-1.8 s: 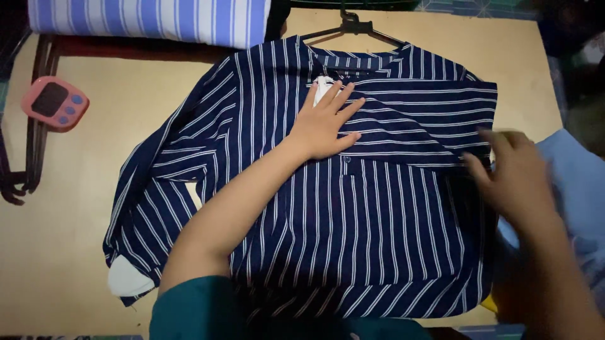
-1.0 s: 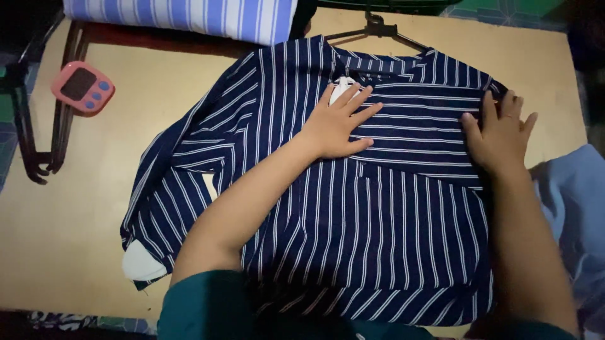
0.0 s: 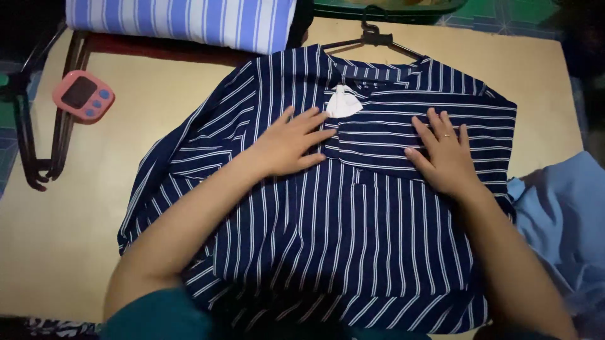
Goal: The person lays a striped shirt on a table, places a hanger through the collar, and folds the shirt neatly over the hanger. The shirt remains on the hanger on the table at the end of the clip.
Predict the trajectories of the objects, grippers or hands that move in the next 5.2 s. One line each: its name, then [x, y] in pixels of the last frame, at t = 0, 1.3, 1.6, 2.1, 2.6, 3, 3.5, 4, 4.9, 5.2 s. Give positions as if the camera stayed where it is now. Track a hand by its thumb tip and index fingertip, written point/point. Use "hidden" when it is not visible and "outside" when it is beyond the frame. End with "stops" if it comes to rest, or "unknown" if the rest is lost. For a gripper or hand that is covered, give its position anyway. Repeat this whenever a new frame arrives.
left hand: [321, 157]/[331, 132] [205, 148]/[207, 141] [303, 94]/[302, 103] [293, 91]/[307, 88] [300, 135]/[303, 119] [298, 140]/[303, 116] [296, 138]/[302, 116] [275, 138]/[278, 106] [274, 174]/[282, 157] [237, 175]/[242, 163]
right hand: [407, 151]/[413, 120] [408, 149]/[415, 120] [407, 152]/[412, 121] [405, 156]/[408, 130] [297, 202]/[276, 181] [426, 162]/[412, 158] [479, 151]/[473, 129] [477, 143]/[506, 107] [459, 143]/[474, 112] [454, 144]/[461, 120]

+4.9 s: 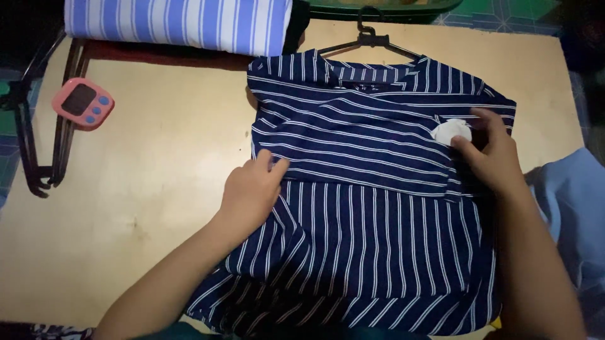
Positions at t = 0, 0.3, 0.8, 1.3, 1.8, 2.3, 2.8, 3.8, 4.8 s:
left hand: [274, 177]/[281, 161] [236, 179]/[241, 167] [223, 179]/[231, 161] [225, 173]/[234, 152] [226, 135]/[227, 124] [272, 116]/[247, 86] [244, 93]/[243, 80] [224, 92]/[222, 76] [229, 90]/[229, 80]
right hand: [459, 143]/[473, 111] [454, 144]/[460, 120] [451, 143]/[454, 127] [451, 144]/[452, 129] [455, 141]/[454, 130] [450, 146]/[450, 133] [472, 131]/[475, 120] [463, 129]/[477, 109] [417, 147]/[426, 138]

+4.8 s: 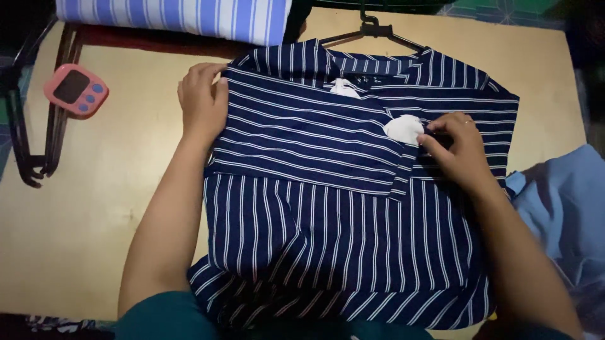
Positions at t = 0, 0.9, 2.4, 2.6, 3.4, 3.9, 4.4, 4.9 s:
left hand: [227, 79]/[228, 69] [332, 84]/[327, 84] [306, 85]/[304, 90] [316, 88]/[309, 89] [233, 64]/[231, 74] [234, 57]/[231, 60] [231, 58]/[235, 58] [245, 163]/[235, 140]
right hand: [419, 141]/[428, 133] [420, 138]/[426, 130] [425, 135]/[432, 130] [428, 134]/[433, 130] [494, 116]/[494, 110] [498, 123]/[505, 104] [503, 113]/[508, 90] [497, 209]/[506, 188]

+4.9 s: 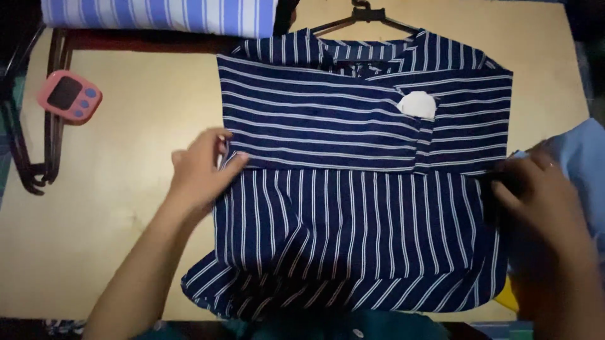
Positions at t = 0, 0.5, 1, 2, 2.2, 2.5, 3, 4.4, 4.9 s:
left hand: [244, 159]/[231, 137] [221, 175]/[224, 156] [222, 175]/[224, 160] [217, 168]/[222, 156] [211, 168]/[217, 155] [207, 167]/[206, 149] [207, 175]/[210, 159] [210, 130]/[206, 92] [219, 156]/[200, 102]
right hand: [500, 190]/[509, 168] [504, 190]/[508, 173] [501, 190]/[499, 176] [500, 188]/[504, 171] [501, 186]/[504, 168] [502, 188]/[506, 167] [499, 190]/[498, 174] [368, 180]/[371, 128] [374, 180]/[377, 128]

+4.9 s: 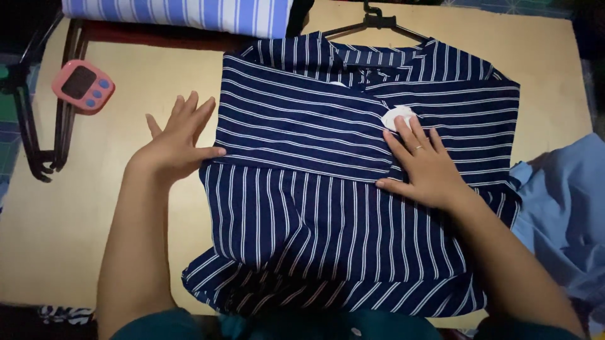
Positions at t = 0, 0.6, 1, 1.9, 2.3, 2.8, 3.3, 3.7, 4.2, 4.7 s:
left hand: [226, 152]/[210, 98] [271, 114]/[262, 80] [275, 117]/[253, 68] [242, 88]/[234, 65] [243, 88]/[236, 65] [339, 137]/[343, 123] [386, 155]/[398, 134] [363, 138]/[362, 126] [349, 126]/[348, 112] [369, 143]/[381, 98]
right hand: [378, 185]/[384, 133] [396, 141]/[400, 112] [401, 133]/[409, 121] [405, 143]/[414, 125] [377, 196]/[378, 143] [427, 135]/[425, 127] [410, 149]/[418, 136] [401, 159]/[389, 144] [360, 208]/[361, 190] [434, 158]/[417, 138]

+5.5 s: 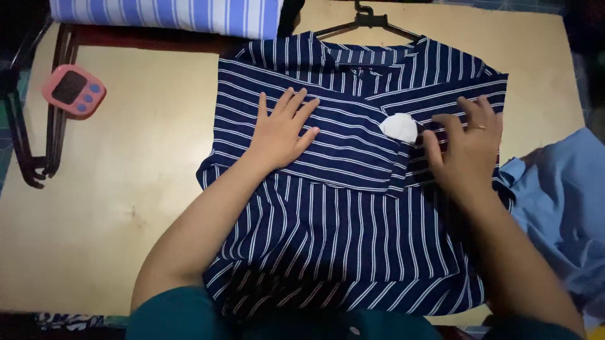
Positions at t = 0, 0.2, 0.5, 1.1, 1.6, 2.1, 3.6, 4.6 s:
left hand: [316, 130]/[318, 102] [317, 130]/[320, 101] [309, 123]/[311, 95] [250, 88]/[228, 58] [233, 74]/[224, 54] [233, 77]/[214, 56] [245, 57]/[240, 35] [348, 143]/[358, 110]
right hand: [420, 133]/[431, 121] [385, 160]/[389, 128] [392, 156]/[395, 119] [461, 113]/[486, 88] [473, 107]/[499, 87] [467, 109]/[495, 86] [493, 82]/[507, 60] [418, 110]/[423, 85]

